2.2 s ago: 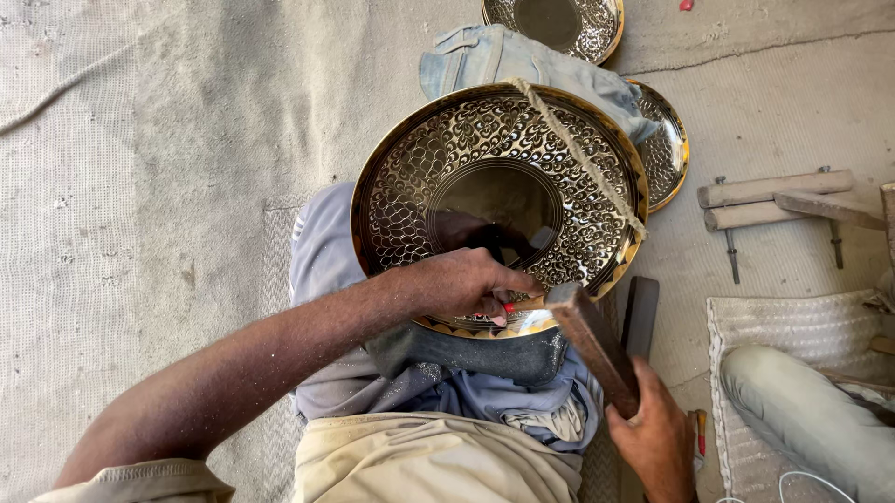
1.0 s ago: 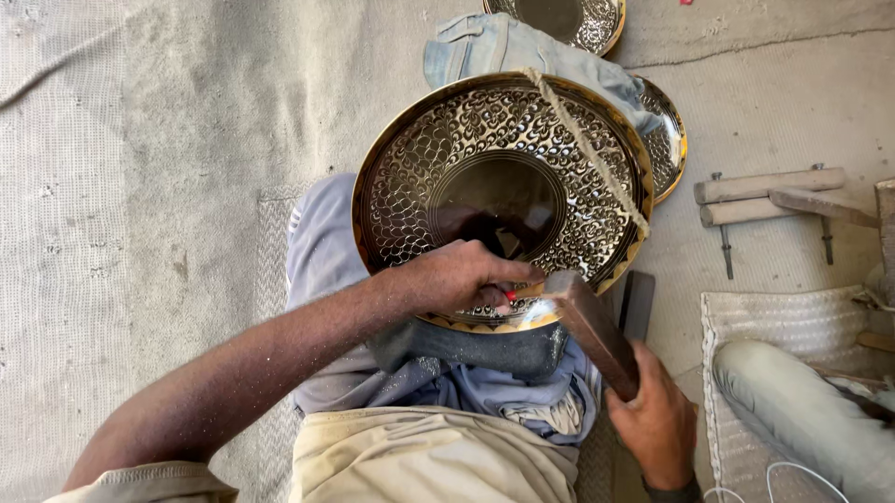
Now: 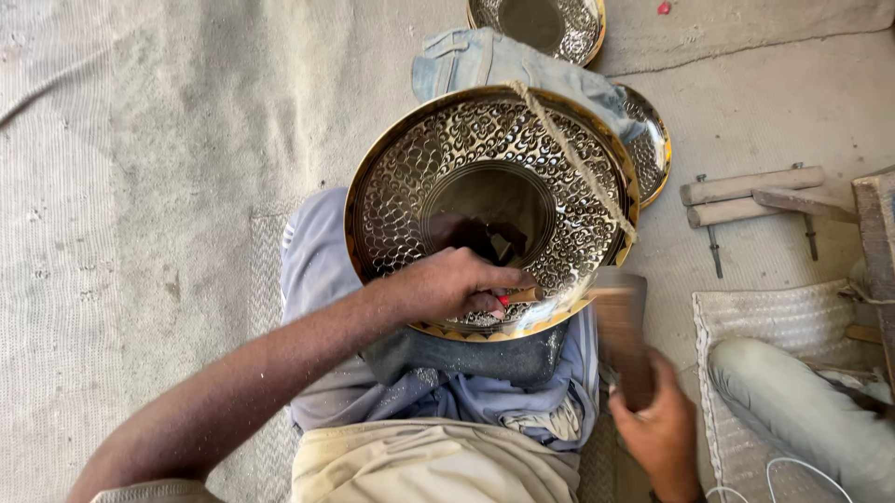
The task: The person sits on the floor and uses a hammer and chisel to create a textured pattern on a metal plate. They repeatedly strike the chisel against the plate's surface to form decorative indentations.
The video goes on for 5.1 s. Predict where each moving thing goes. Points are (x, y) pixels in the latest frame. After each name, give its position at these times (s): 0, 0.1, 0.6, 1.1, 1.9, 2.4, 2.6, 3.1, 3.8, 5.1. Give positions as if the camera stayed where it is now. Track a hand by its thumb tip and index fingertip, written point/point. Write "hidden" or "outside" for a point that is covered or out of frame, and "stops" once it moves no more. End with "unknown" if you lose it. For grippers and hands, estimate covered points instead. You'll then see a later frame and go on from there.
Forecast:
wooden mallet stick: (625, 345) (740, 354) (694, 338) (630, 337) (602, 332) (665, 348) (649, 343) (646, 348) (688, 360) (606, 348)
small chisel with red band: (517, 296) (519, 290) (520, 288) (519, 286) (521, 288) (527, 291) (525, 291) (526, 293) (531, 293) (535, 292)
left hand: (505, 314)/(538, 281) (504, 309)/(536, 277) (506, 309)/(536, 274) (505, 306)/(538, 270) (511, 301)/(543, 268) (510, 309)/(547, 278) (510, 310)/(546, 282) (505, 307)/(547, 281) (510, 308)/(557, 282) (519, 303)/(564, 278)
right hand: (614, 388)/(646, 353) (630, 378)/(657, 360) (617, 375)/(651, 334) (612, 377)/(643, 337) (625, 379)/(653, 337) (615, 381)/(647, 353) (611, 382)/(647, 352) (618, 384)/(653, 348) (612, 382)/(651, 354) (623, 384)/(651, 364)

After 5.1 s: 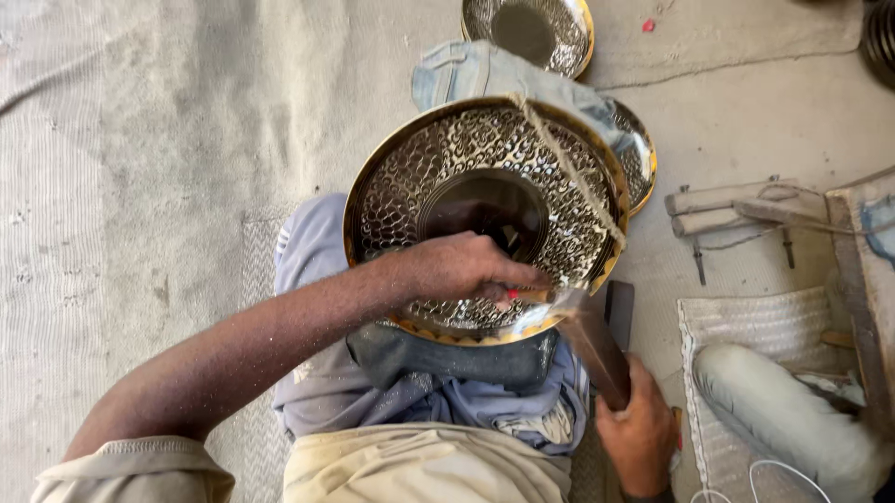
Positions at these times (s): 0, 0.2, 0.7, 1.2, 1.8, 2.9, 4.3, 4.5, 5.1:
wooden mallet stick: (596, 349) (662, 352) (655, 360) (614, 347) (653, 361) (644, 408) (644, 408) (644, 408) (660, 368)
small chisel with red band: (529, 295) (533, 295) (531, 297) (530, 297) (456, 212) (314, 295) hidden (292, 237) (495, 267)
large engraved gold-rimmed plate: (485, 221) (485, 221) (485, 221) (485, 221) (485, 221) (485, 221) (469, 229) (483, 215) (483, 215)
left hand: (514, 306)/(557, 282) (512, 308)/(557, 287) (514, 312)/(558, 293) (514, 310)/(556, 292) (453, 240)/(456, 197) (329, 302)/(304, 273) (340, 225)/(317, 202) (312, 245)/(300, 216) (499, 293)/(512, 250)
right hand: (611, 385)/(637, 365) (609, 387)/(648, 360) (597, 388)/(633, 364) (598, 388)/(634, 361) (593, 375)/(622, 351) (410, 340)/(402, 321) (574, 273)/(577, 263) (612, 300)/(612, 291) (594, 401)/(620, 389)

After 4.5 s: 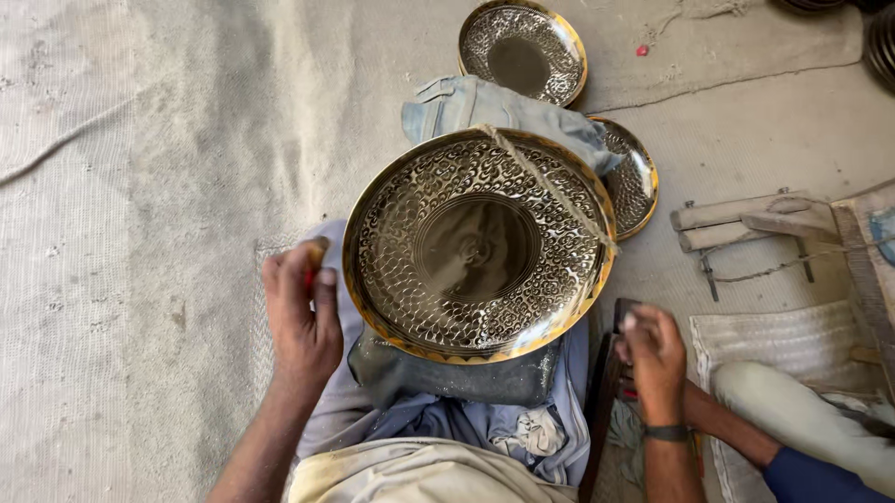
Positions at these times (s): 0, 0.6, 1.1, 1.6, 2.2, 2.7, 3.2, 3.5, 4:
wooden mallet stick: (600, 415) (664, 390) (685, 385) (709, 360) (600, 348) (652, 355) (635, 385) (622, 426) (622, 426)
small chisel with red band: (313, 263) (503, 289) (527, 301) (527, 299) (523, 302) (522, 301) (450, 273) (315, 304) (313, 312)
left hand: (331, 270)/(321, 244) (507, 314)/(519, 273) (516, 323)/(543, 286) (517, 320)/(544, 284) (512, 318)/(543, 287) (508, 321)/(539, 292) (460, 298)/(461, 259) (333, 315)/(309, 280) (325, 323)/(304, 291)
right hand: (628, 322)/(629, 312) (616, 426)/(643, 414) (627, 396)/(672, 367) (632, 383)/(671, 345) (622, 404)/(645, 353) (639, 389)/(668, 357) (601, 406)/(628, 393) (690, 402)/(763, 403) (701, 400)/(748, 386)

